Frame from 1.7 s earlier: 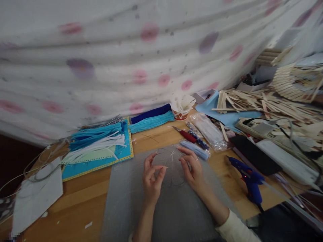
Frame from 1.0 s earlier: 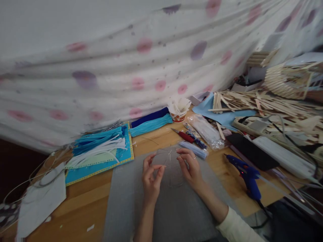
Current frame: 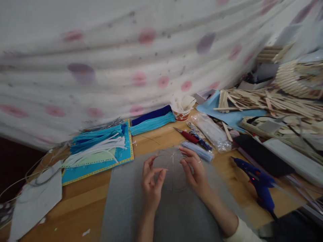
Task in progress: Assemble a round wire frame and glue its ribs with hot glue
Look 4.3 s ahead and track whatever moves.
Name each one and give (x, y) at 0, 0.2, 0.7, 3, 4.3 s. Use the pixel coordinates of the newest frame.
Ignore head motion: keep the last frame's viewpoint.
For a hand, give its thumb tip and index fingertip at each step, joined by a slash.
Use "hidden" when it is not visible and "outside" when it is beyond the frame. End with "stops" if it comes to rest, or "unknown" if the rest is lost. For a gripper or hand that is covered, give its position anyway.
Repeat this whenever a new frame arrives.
round ribbed wire frame: (171, 170) (171, 165) (171, 160) (173, 165) (172, 162)
left hand: (164, 170)/(167, 173) (163, 172)/(167, 175) (163, 174)/(167, 176) (164, 174)/(164, 180) (164, 175)/(164, 181)

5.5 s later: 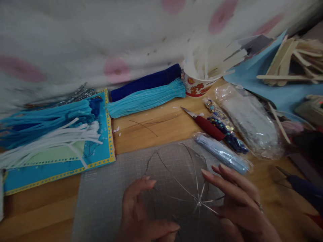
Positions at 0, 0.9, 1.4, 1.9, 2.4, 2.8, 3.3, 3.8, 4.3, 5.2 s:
round ribbed wire frame: (184, 190) (184, 192) (183, 189) (183, 190) (184, 190) (184, 190) (183, 190) (187, 204) (189, 215) (189, 223)
left hand: (163, 213)/(164, 224) (161, 213)/(171, 227) (166, 218)/(171, 225) (165, 217)/(171, 225) (166, 216)/(171, 224) (166, 220)/(173, 226) (166, 221)/(174, 227) (166, 217)/(172, 220) (169, 225)/(172, 218) (168, 224)/(171, 218)
right hand: (217, 216)/(210, 214) (218, 212)/(211, 215) (217, 208)/(214, 219) (219, 211)/(215, 222) (220, 210)/(215, 221) (220, 211)/(216, 220) (220, 212)/(215, 220) (243, 225)/(228, 212) (255, 222)/(238, 200) (258, 228)/(218, 207)

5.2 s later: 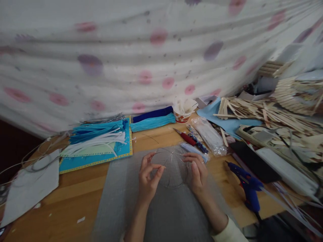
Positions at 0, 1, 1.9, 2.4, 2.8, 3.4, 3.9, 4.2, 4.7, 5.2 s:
left hand: (162, 167)/(164, 169) (162, 166)/(163, 164) (153, 165)/(156, 162) (155, 166)/(157, 162) stops

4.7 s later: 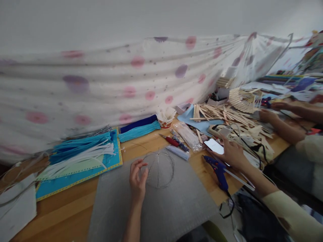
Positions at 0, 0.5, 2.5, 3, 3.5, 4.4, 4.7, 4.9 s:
left hand: (146, 169)/(147, 166) (146, 168)/(147, 166) (147, 168)/(147, 165) (148, 168)/(150, 166) (134, 158)/(140, 155) (144, 151)/(153, 151) (145, 152)/(154, 150) (147, 153)/(155, 150)
right hand: (210, 149)/(220, 135) (211, 150)/(225, 141) unknown

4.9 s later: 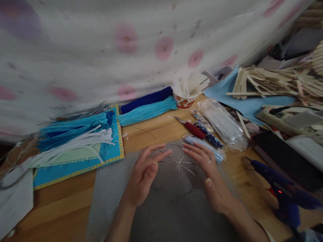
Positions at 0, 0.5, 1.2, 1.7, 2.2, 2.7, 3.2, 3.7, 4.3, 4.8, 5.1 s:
round ribbed wire frame: (174, 171) (174, 171) (174, 171) (174, 171) (174, 171) (174, 169) (178, 167) stops
left hand: (156, 163)/(170, 153) (155, 163)/(167, 149) (138, 160)/(156, 166) (138, 159)/(154, 169) (141, 159)/(156, 168) (150, 163)/(158, 161) (159, 162)/(167, 167) (169, 164)/(168, 169) (169, 163)/(169, 170) (171, 163)/(169, 169) (172, 162)/(170, 169)
right hand: (205, 184)/(184, 151) (205, 183)/(185, 151) (218, 178)/(198, 150) (218, 175)/(198, 153) (217, 172)/(198, 155) (204, 165)/(192, 162) (193, 165)/(187, 171) (193, 167)/(190, 170) (191, 167)/(186, 168) stops

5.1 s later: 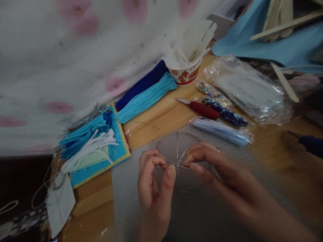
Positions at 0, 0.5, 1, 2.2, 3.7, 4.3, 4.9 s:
round ribbed wire frame: (180, 165) (180, 165) (180, 164) (181, 166) (180, 169) (181, 172) (184, 179)
left hand: (168, 165)/(170, 171) (169, 165)/(166, 163) (167, 165)/(159, 151) (170, 167)/(164, 151) stops
right hand: (193, 168)/(186, 169) (193, 169)/(185, 163) (194, 169)/(181, 152) (194, 171)/(182, 152) (251, 152)/(233, 150) (274, 149)/(233, 147) (259, 149)/(225, 150)

